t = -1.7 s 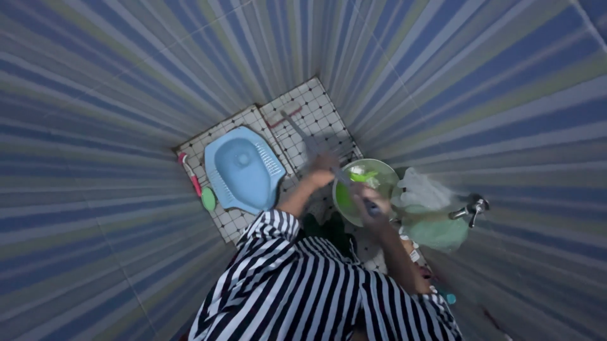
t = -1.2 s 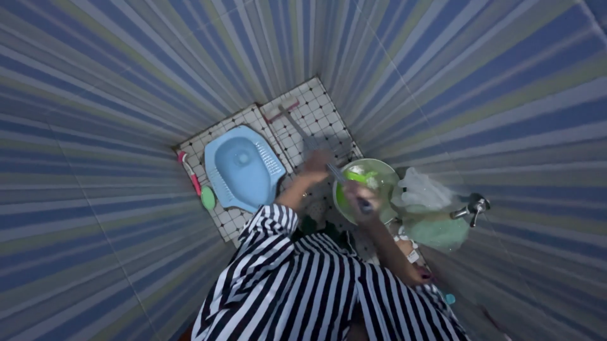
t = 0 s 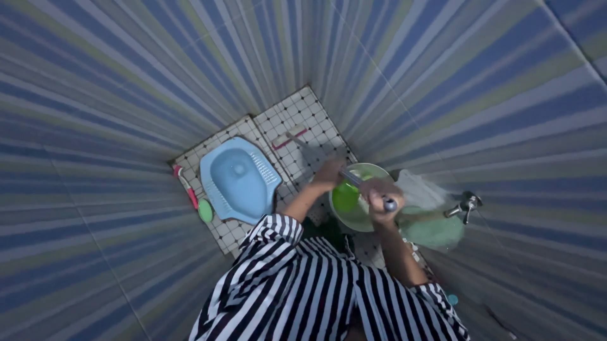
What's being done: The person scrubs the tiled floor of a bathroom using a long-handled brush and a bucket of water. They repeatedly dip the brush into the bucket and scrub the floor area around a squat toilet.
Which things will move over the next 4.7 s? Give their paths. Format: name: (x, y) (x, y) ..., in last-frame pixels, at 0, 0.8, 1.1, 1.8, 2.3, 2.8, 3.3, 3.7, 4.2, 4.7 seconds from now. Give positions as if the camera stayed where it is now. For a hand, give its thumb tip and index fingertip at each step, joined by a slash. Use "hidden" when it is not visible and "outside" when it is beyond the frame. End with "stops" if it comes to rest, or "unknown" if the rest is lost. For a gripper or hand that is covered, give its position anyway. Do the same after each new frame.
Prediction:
long-handled floor brush with red head: (313, 152) (320, 154) (328, 150) (324, 147) (315, 120) (298, 129) (290, 141) (304, 150) (291, 141) (302, 152)
left hand: (344, 175)/(343, 169) (344, 177)/(343, 174) (347, 176)/(351, 170) (350, 172)/(351, 162) (335, 157)/(338, 144) (321, 161)/(324, 146) (315, 167)/(316, 155) (331, 172)/(332, 168) (321, 163)/(321, 155) (331, 173)/(330, 163)
right hand: (374, 193)/(373, 199) (360, 207)/(358, 206) (359, 202)/(358, 201) (375, 179)/(377, 191) (342, 176)/(343, 178) (325, 184)/(329, 190) (323, 199)/(327, 201) (346, 198)/(349, 204) (331, 193)/(331, 196) (342, 196)/(343, 199)

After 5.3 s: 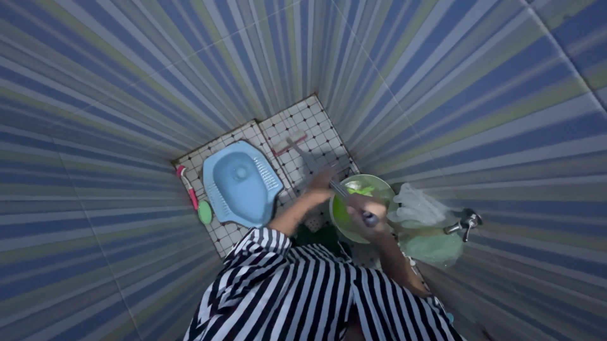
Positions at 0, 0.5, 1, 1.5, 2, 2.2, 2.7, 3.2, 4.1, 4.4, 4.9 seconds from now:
long-handled floor brush with red head: (312, 165) (299, 153) (314, 141) (297, 144) (304, 167) (300, 162) (300, 144) (326, 128) (350, 135) (347, 128) (359, 139)
left hand: (335, 187)/(335, 181) (320, 175)/(322, 168) (337, 163)/(339, 157) (322, 174)/(325, 159) (331, 187)/(329, 184) (325, 186)/(324, 179) (329, 163)/(332, 154) (357, 148)/(355, 147) (374, 166)/(375, 158) (367, 153)/(374, 147) (385, 168)/(386, 164)
right hand: (351, 210)/(352, 211) (326, 208)/(329, 209) (348, 195)/(347, 191) (330, 200)/(332, 203) (333, 221)/(335, 225) (329, 215)/(329, 214) (345, 190)/(345, 193) (384, 169)/(382, 173) (411, 175)/(408, 183) (403, 172)/(400, 181) (425, 176)/(423, 183)

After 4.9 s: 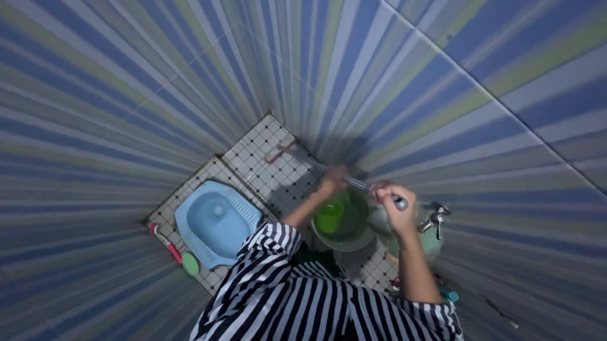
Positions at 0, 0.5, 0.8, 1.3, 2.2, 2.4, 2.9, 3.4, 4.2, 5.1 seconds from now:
long-handled floor brush with red head: (313, 163) (298, 141) (304, 148) (297, 141) (300, 142) (302, 144) (302, 143) (311, 147) (308, 149) (312, 151)
left hand: (349, 179)/(348, 174) (326, 157)/(332, 145) (332, 159)/(340, 147) (324, 158)/(327, 150) (332, 159)/(331, 153) (335, 164)/(338, 156) (335, 163)/(336, 151) (338, 166)/(340, 154) (336, 164)/(340, 155) (343, 167)/(347, 158)
right hand: (381, 191)/(382, 198) (368, 167)/(364, 171) (376, 162)/(369, 168) (361, 166)/(360, 175) (369, 172)/(370, 180) (375, 175)/(373, 184) (371, 174)/(372, 181) (382, 173)/(381, 181) (376, 175)/(377, 187) (384, 176)/(381, 184)

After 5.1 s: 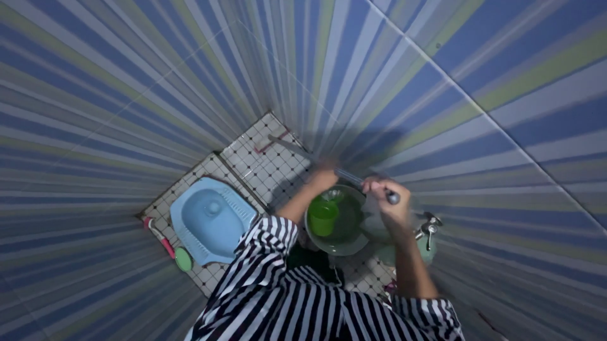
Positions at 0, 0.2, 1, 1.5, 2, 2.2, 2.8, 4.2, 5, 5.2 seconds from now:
long-handled floor brush with red head: (304, 154) (297, 148) (297, 160) (294, 145) (298, 152) (300, 154) (289, 156) (265, 196) (282, 217) (280, 219)
left hand: (337, 171)/(341, 162) (329, 165)/(330, 156) (329, 183)/(330, 180) (327, 167)/(325, 149) (323, 169)/(326, 161) (320, 175)/(324, 166) (313, 172)/(319, 167) (296, 210)/(291, 206) (312, 230)/(313, 221) (307, 228)/(307, 222)
right hand: (373, 184)/(370, 192) (361, 176)/(357, 180) (353, 223)/(353, 221) (349, 175)/(346, 174) (351, 180)/(348, 186) (348, 188)/(350, 195) (340, 197)/(339, 201) (307, 255)/(309, 260) (334, 272)/(332, 272) (329, 276)/(327, 273)

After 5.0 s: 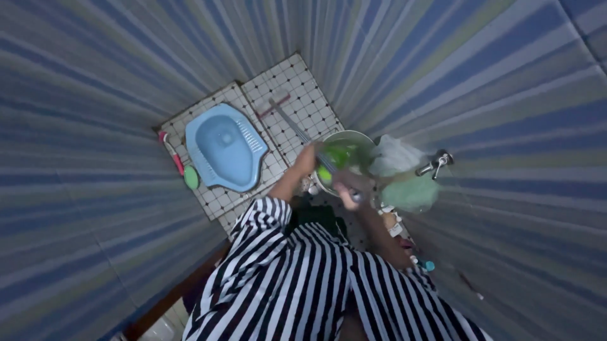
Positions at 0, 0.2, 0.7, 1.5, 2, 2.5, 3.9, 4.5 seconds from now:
long-handled floor brush with red head: (299, 132) (296, 134) (326, 173) (313, 172) (301, 176) (310, 207) (295, 177) (313, 188)
left hand: (323, 157)/(326, 148) (319, 156)/(320, 150) (356, 189)/(357, 182) (348, 192)/(349, 186) (333, 189)/(333, 189) (344, 225)/(341, 219) (326, 193)/(325, 190) (337, 203)/(340, 199)
right hand: (340, 183)/(337, 183) (334, 188)/(332, 184) (382, 220)/(379, 218) (365, 237)/(368, 239) (339, 238)/(341, 238) (348, 283)/(359, 288) (319, 238)/(319, 235) (340, 246)/(339, 241)

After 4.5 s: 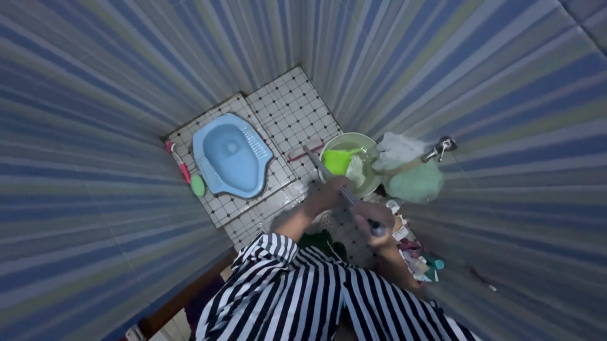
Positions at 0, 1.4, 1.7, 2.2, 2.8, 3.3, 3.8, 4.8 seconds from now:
long-handled floor brush with red head: (324, 171) (329, 145) (319, 128) (312, 121) (317, 128) (290, 109) (293, 127) (285, 105)
left hand: (346, 191)/(348, 187) (352, 166)/(352, 158) (338, 151)/(340, 141) (329, 140)/(330, 138) (331, 151)/(333, 146) (313, 131)/(316, 119) (316, 152)/(316, 147) (306, 137)/(308, 131)
right hand: (356, 215)/(355, 211) (367, 189)/(369, 191) (350, 174)/(350, 172) (341, 163)/(342, 166) (333, 173)/(338, 175) (308, 157)/(309, 153) (309, 158)/(312, 156) (290, 134)/(293, 137)

